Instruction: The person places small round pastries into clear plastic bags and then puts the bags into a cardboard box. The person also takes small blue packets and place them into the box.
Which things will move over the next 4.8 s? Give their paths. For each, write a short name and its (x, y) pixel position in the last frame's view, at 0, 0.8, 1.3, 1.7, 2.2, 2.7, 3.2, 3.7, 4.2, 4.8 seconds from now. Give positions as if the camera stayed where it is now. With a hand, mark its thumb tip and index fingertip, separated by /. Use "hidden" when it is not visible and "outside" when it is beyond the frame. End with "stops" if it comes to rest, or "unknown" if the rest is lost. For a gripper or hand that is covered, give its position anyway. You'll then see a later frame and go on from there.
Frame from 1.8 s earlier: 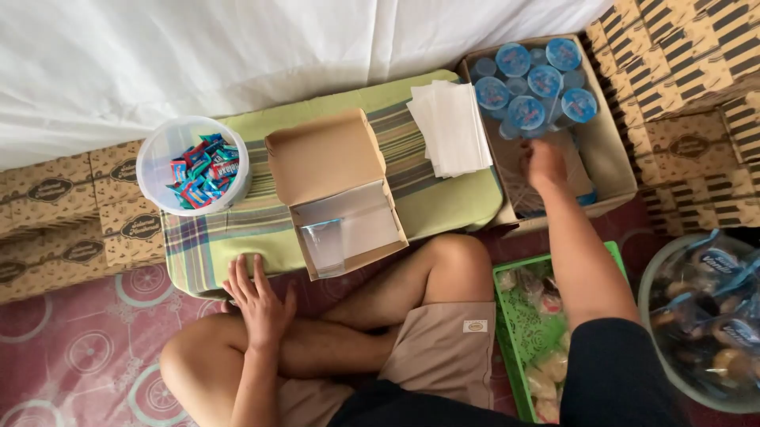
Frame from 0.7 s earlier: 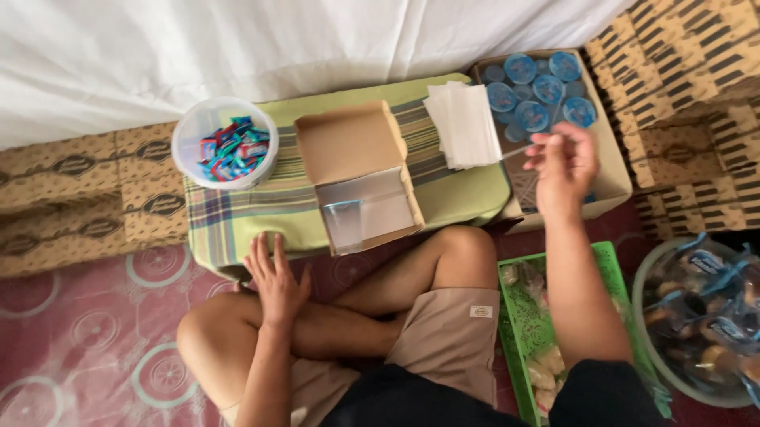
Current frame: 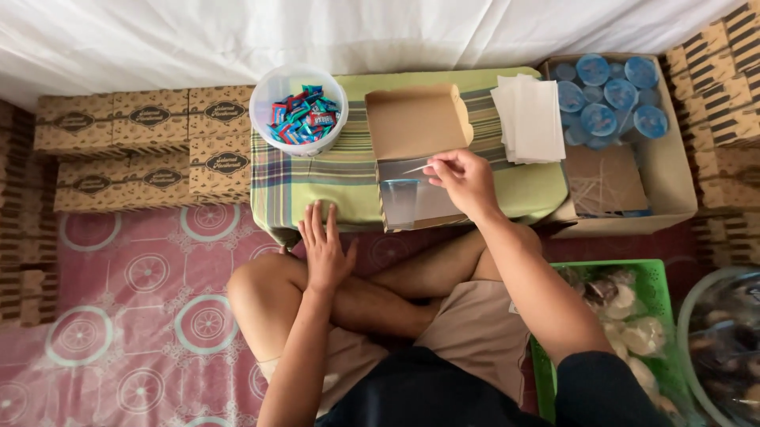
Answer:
open cardboard snack box with striped sides: (420, 159) (420, 159) (420, 159) (420, 162) (412, 137) stops
blue Susu Vanila bun packet: hidden hidden hidden hidden hidden outside outside (530, 286) (404, 294) (410, 301)
left hand: (358, 241)/(333, 205) (357, 244)/(334, 206) (382, 246)/(349, 210) (403, 230)/(381, 207) (403, 241)/(386, 220) (409, 252)/(398, 229) (409, 259)/(403, 234) (448, 312)/(448, 287) (365, 314)/(369, 303) (361, 318)/(368, 318)
right hand: (436, 163)/(434, 157) (449, 174)/(437, 163) (484, 205)/(491, 189) (462, 218)/(473, 192) (527, 243)/(548, 227) (758, 361)/outside outside (530, 311)/(557, 287) (426, 308)/(429, 294) (442, 301)/(450, 296)

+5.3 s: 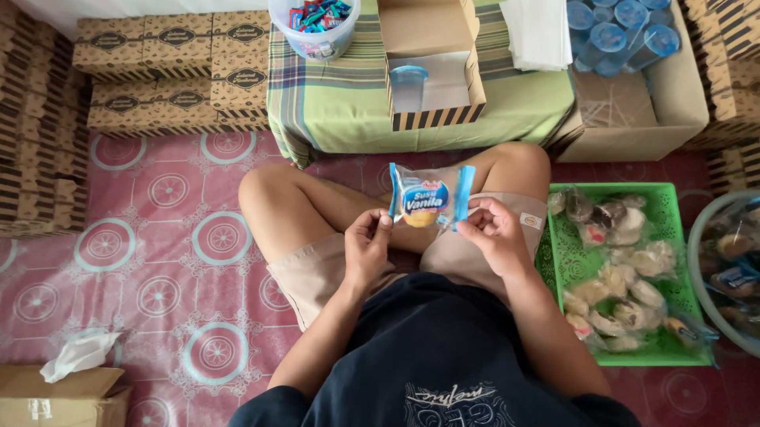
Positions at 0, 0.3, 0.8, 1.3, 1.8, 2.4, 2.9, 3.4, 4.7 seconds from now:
blue Susu Vanila bun packet: (426, 198) (428, 202) (436, 219) (433, 229) (425, 220) (416, 230) (416, 252) (421, 240) (430, 237)
left hand: (388, 217)/(393, 217) (384, 215)/(390, 216) (390, 227)/(393, 209) (401, 209)/(402, 206) (399, 219)/(397, 220) (388, 210)/(390, 206) (413, 220)/(413, 216) (407, 230)/(400, 213) (416, 224)/(415, 225)
right hand: (458, 226)/(465, 207) (459, 226)/(469, 207) (467, 210)/(464, 219) (465, 218)/(464, 211) (465, 216)/(466, 212) (453, 226)/(459, 209) (409, 253)/(416, 222) (421, 230)/(428, 229) (436, 216)/(443, 229)

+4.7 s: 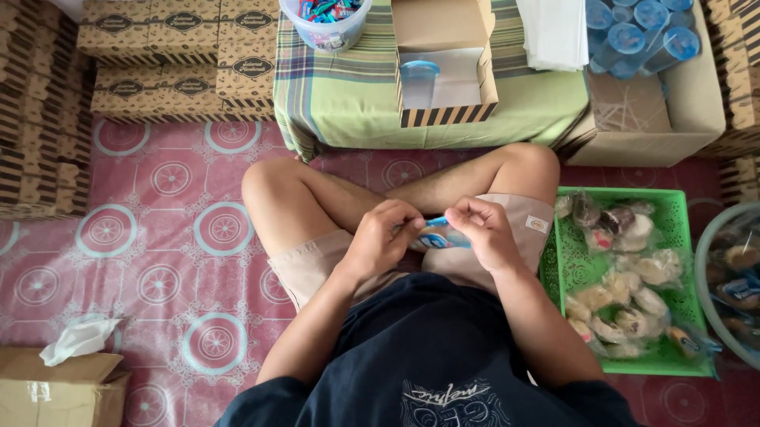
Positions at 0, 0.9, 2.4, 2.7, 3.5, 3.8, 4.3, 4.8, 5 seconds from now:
blue Susu Vanila bun packet: (437, 235) (415, 219) (426, 242) (426, 235) (442, 224) (444, 215) (459, 175) (467, 96) (471, 50)
left hand: (424, 221)/(423, 222) (381, 201)/(390, 209) (419, 226)/(419, 216) (409, 216)/(410, 211) (444, 207)/(443, 199) (412, 205)/(410, 179) (436, 155)/(439, 156) (436, 72)/(428, 61) (438, 32)/(427, 11)
right hand: (444, 213)/(451, 226) (452, 209)/(449, 212) (449, 237)/(460, 241) (459, 230)/(463, 232) (435, 224)/(440, 212) (460, 203)/(455, 195) (494, 155)/(483, 156) (504, 72)/(508, 74) (507, 17)/(514, 17)

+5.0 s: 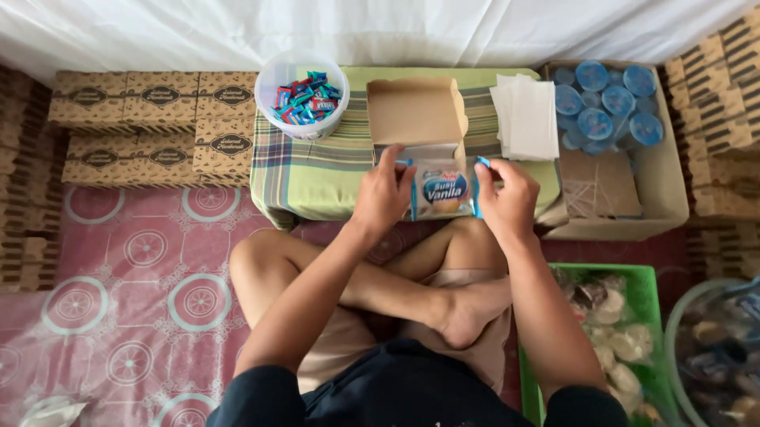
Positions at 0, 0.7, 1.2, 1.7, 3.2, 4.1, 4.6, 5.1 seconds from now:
blue Susu Vanila bun packet: (443, 190) (435, 181) (436, 181) (437, 175) (442, 187) (446, 177) stops
white and pink pastry in clear bag: (574, 319) (574, 319) (574, 319) (574, 319) (574, 319) (574, 319) (593, 331) (605, 338)
left hand: (412, 170)/(402, 148) (408, 165)/(411, 159) (424, 205)/(419, 164) (429, 195)/(424, 152) (431, 208)/(433, 160) (389, 258)/(362, 253) (405, 264)/(369, 266) (400, 262)/(367, 260)
right hand: (477, 164)/(484, 165) (455, 160)/(462, 157) (452, 158)/(458, 158) (448, 165)/(448, 142) (452, 203)/(454, 168) (647, 295)/(667, 291) (583, 343)/(609, 334) (626, 344)/(628, 342)

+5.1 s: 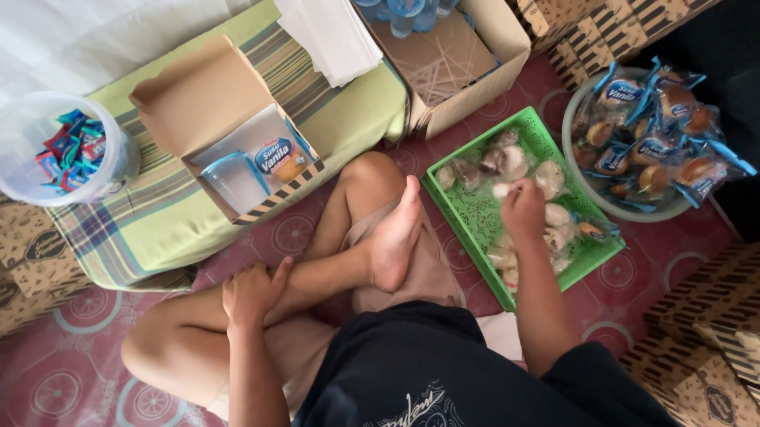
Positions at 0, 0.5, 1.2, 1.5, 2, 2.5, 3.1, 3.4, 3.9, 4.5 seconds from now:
white and pink pastry in clear bag: (505, 191) (364, 230) (304, 315) (303, 331) (293, 321) (282, 322) (271, 323) (275, 328) (264, 317) (287, 305)
left hand: (288, 259)/(264, 276) (324, 284)/(307, 253) (268, 334)/(269, 339) (263, 349)/(233, 330) (248, 336)/(255, 331) (242, 337)/(243, 337) (266, 345)/(264, 327) (273, 349)/(259, 316) (246, 339)/(242, 312) (272, 332)/(255, 317)
right hand: (514, 190)/(514, 187) (397, 210)/(396, 203) (324, 293)/(323, 296) (316, 308)/(319, 317) (316, 308)/(312, 303) (305, 312)/(318, 312) (276, 410)/(272, 407) (301, 299)/(303, 300) (285, 345)/(275, 305) (288, 328)/(279, 278)

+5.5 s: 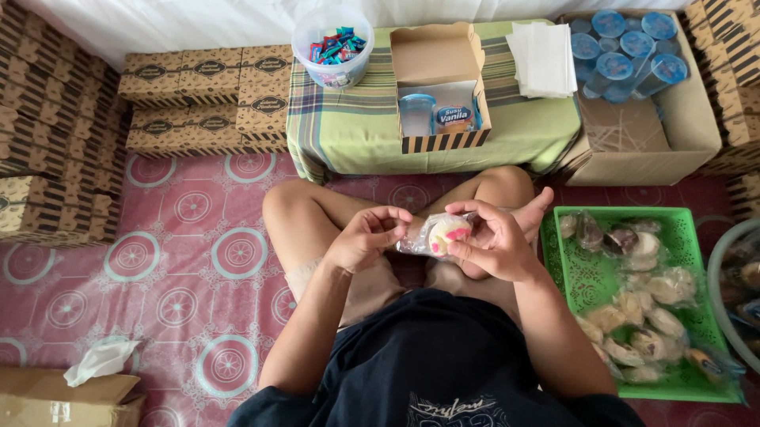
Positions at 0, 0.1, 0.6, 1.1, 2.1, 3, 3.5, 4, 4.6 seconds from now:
white and pink pastry in clear bag: (443, 235) (444, 235) (442, 248) (440, 246) (428, 232) (426, 197) (429, 198) (398, 185) (418, 196)
left hand: (403, 230)/(409, 216) (403, 230)/(409, 216) (409, 233)/(410, 235) (413, 234)/(417, 236) (430, 212)/(429, 205) (376, 178)/(372, 154) (400, 194)/(397, 183) (376, 184)/(378, 185) (384, 193)/(384, 188)
right hand: (446, 249)/(447, 211) (447, 250)/(449, 212) (444, 265)/(441, 229) (447, 264)/(446, 228) (446, 250)/(455, 217) (456, 189)/(454, 184) (464, 178)/(459, 175) (461, 184)/(458, 163) (444, 178)/(442, 178)

